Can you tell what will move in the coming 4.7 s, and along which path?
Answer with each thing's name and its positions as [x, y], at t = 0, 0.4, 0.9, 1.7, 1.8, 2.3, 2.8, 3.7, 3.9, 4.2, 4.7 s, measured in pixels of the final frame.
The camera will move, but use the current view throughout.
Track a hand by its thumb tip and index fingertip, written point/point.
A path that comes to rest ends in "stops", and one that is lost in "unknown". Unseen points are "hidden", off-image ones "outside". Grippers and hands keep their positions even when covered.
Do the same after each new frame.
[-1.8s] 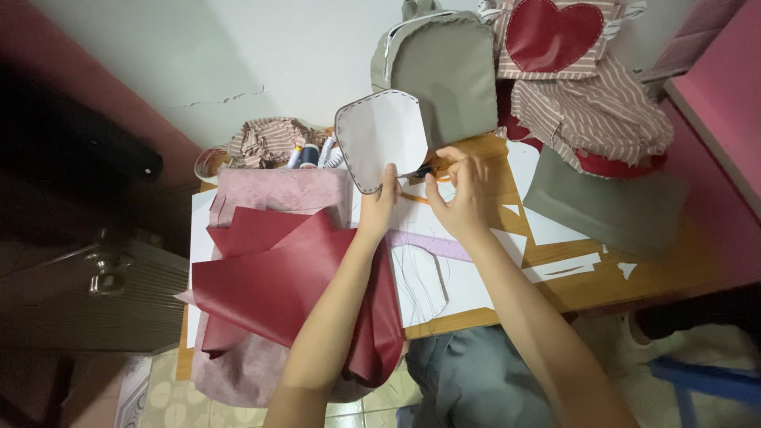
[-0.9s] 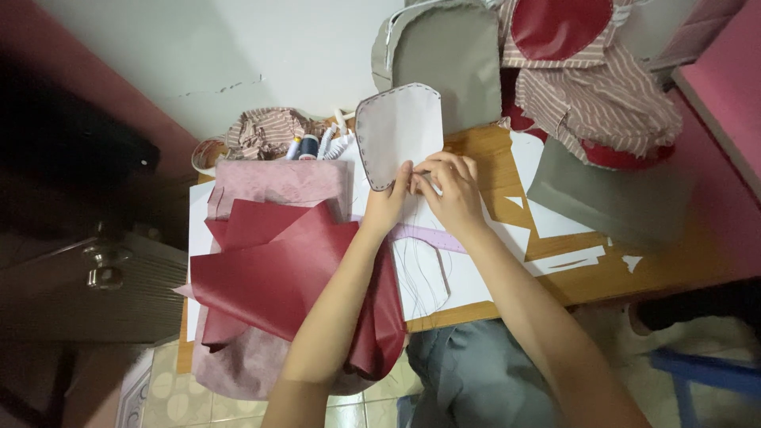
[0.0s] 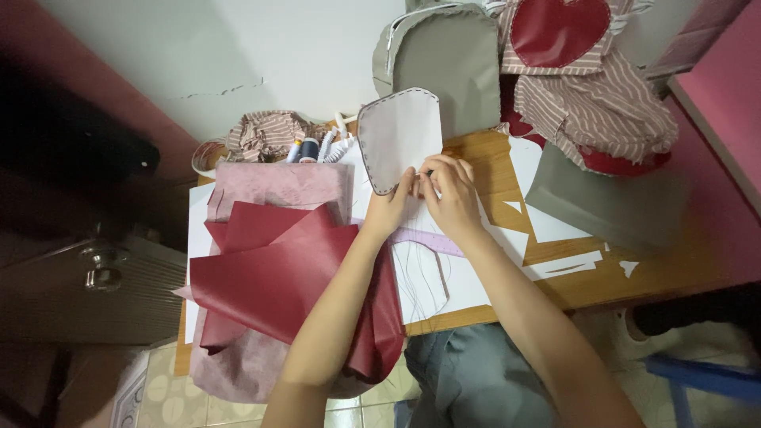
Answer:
sewing needle with dark thread: [419, 175] [425, 169] [415, 178] [420, 175] [420, 175] [426, 169] [439, 163] [417, 178] [418, 178] [422, 175] [427, 169]
left hand: [416, 172]/[418, 178] [411, 166]/[412, 192] [410, 172]/[415, 168] [408, 166]/[410, 194] [408, 165]/[410, 194] [406, 164]/[409, 192] [406, 161]/[408, 192] [411, 167]/[417, 190] [411, 167]/[416, 191] [410, 165]/[411, 194] [407, 163]/[409, 193]
right hand: [422, 173]/[430, 185] [431, 170]/[441, 187] [415, 178]/[434, 193] [426, 171]/[434, 185] [425, 171]/[433, 183] [434, 166]/[441, 180] [448, 159]/[459, 180] [418, 176]/[429, 187] [420, 176]/[431, 188] [425, 173]/[437, 191] [436, 169]/[447, 192]

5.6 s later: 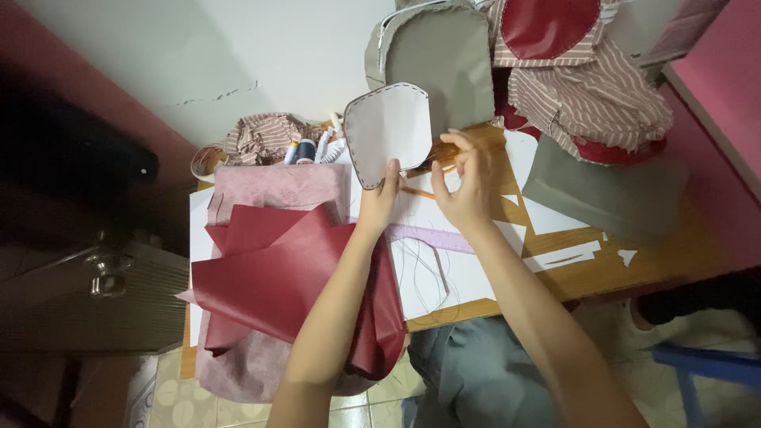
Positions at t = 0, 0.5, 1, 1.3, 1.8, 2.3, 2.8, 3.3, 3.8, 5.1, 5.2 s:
white fabric panel with dark stitched edge: [388, 133] [400, 137] stops
sewing needle with dark thread: [429, 163] [412, 174] [414, 175] [417, 170] [441, 153] [409, 174] [412, 174] [417, 169] [431, 159] [410, 176] [410, 176]
left hand: [396, 157]/[401, 184] [406, 168]/[409, 168] [409, 164]/[413, 189] [406, 162]/[408, 191] [402, 162]/[406, 190] [406, 165]/[409, 188] [406, 164]/[412, 186] [405, 162]/[409, 189] [403, 161]/[406, 189] [404, 170]/[407, 163] [406, 169]/[413, 174]
right hand: [435, 160]/[452, 175] [414, 174]/[425, 183] [414, 174]/[427, 186] [423, 169]/[432, 184] [449, 155]/[458, 178] [411, 176]/[422, 183] [414, 172]/[423, 183] [424, 169]/[428, 182] [437, 158]/[443, 174] [410, 176]/[426, 189] [412, 175]/[425, 187]

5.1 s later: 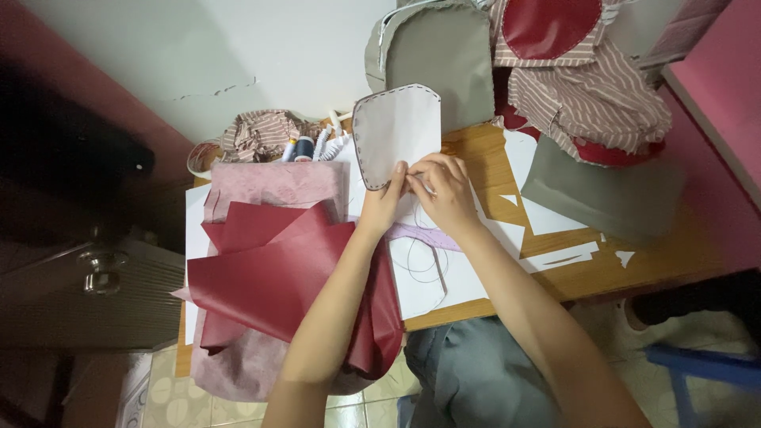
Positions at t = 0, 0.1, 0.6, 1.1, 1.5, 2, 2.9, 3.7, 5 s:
sewing needle with dark thread: [409, 175] [409, 175] [415, 171] [427, 161] [441, 154] [457, 144] [413, 174] [415, 175] [423, 167]
left hand: [403, 168]/[406, 161] [405, 167]/[412, 172] [405, 161]/[409, 190] [402, 160]/[404, 191] [402, 159]/[404, 190] [402, 159]/[406, 189] [410, 165]/[414, 188] [409, 162]/[413, 187] [398, 159]/[404, 188]
right hand: [409, 175]/[425, 188] [411, 174]/[425, 186] [420, 169]/[428, 182] [432, 160]/[444, 180] [446, 151]/[455, 174] [464, 140]/[472, 165] [414, 174]/[419, 175] [418, 176]/[424, 184] [423, 167]/[440, 177]

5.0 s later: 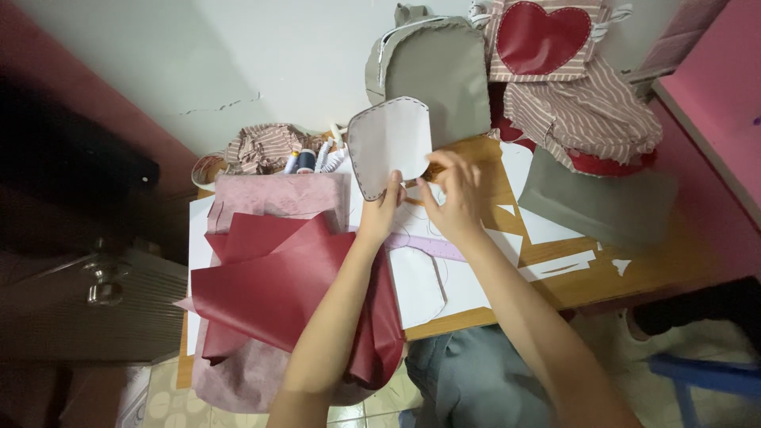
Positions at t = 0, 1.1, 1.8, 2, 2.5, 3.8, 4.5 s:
white fabric panel with dark stitched edge: [389, 145] [388, 145] [375, 142] [378, 143] [395, 147] [391, 146] [353, 139]
sewing needle with dark thread: [420, 178] [429, 169] [462, 152] [435, 168] [413, 184] [410, 182] [455, 158]
left hand: [396, 170]/[402, 199] [396, 168]/[402, 198] [391, 170]/[391, 172] [395, 173]/[396, 171] [405, 176]/[408, 176] [399, 176]/[404, 178] [371, 164]/[380, 179]
right hand: [420, 178]/[436, 188] [432, 171]/[441, 185] [466, 154]/[478, 173] [435, 172]/[449, 169] [417, 183]/[420, 188] [416, 183]/[423, 193] [459, 155]/[463, 169]

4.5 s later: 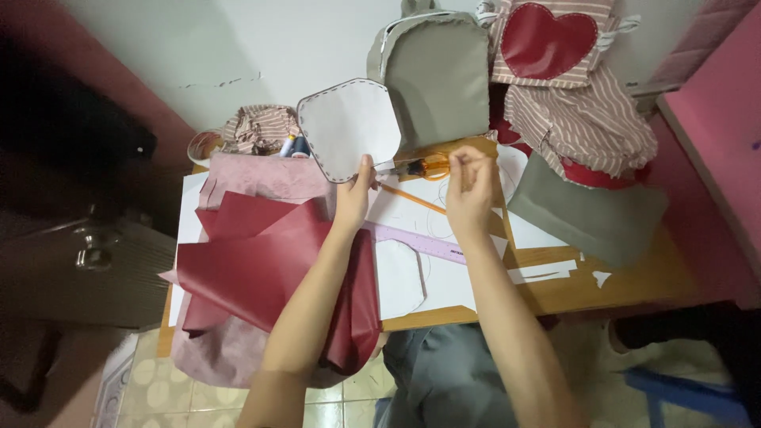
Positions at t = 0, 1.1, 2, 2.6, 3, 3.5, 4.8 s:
white fabric panel with dark stitched edge: [350, 128] [382, 132] [373, 130] [353, 128] [351, 129] [358, 131] [377, 131]
sewing needle with dark thread: [448, 158] [398, 176] [404, 175] [412, 173] [414, 172] [409, 170] [396, 179]
left hand: [366, 156]/[374, 172] [386, 162]/[396, 181] [381, 158]/[390, 173] [365, 151]/[377, 175] [362, 155]/[375, 167] [370, 154]/[369, 145] [395, 168]/[395, 155]
right hand: [453, 155]/[456, 170] [401, 177]/[408, 179] [406, 172]/[414, 187] [414, 170]/[423, 189] [418, 167]/[426, 186] [413, 168]/[422, 187] [394, 180]/[414, 193]

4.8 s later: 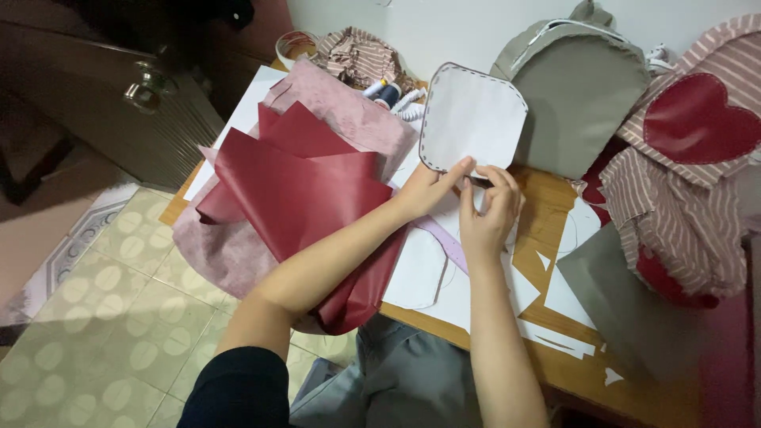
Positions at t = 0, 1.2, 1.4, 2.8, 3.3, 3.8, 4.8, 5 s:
white fabric panel with dark stitched edge: [472, 120] [462, 125] [461, 126] [466, 131] [465, 131] [464, 131] [495, 157] [490, 158]
sewing needle with dark thread: [468, 177] [465, 178] [465, 179] [479, 179] [486, 179] [502, 180] hidden hidden
left hand: [468, 166]/[474, 154] [459, 164]/[458, 156] [466, 157]/[461, 150] [466, 169]/[463, 160] [466, 168]/[459, 162] [462, 171]/[459, 165] [452, 147]/[463, 177] [456, 153]/[471, 177]
right hand: [466, 178]/[479, 200] [467, 181]/[475, 207] [470, 180]/[475, 204] [492, 180]/[489, 208] [502, 183]/[498, 209] [517, 184]/[511, 207] [450, 187]/[482, 208] [457, 182]/[478, 205]

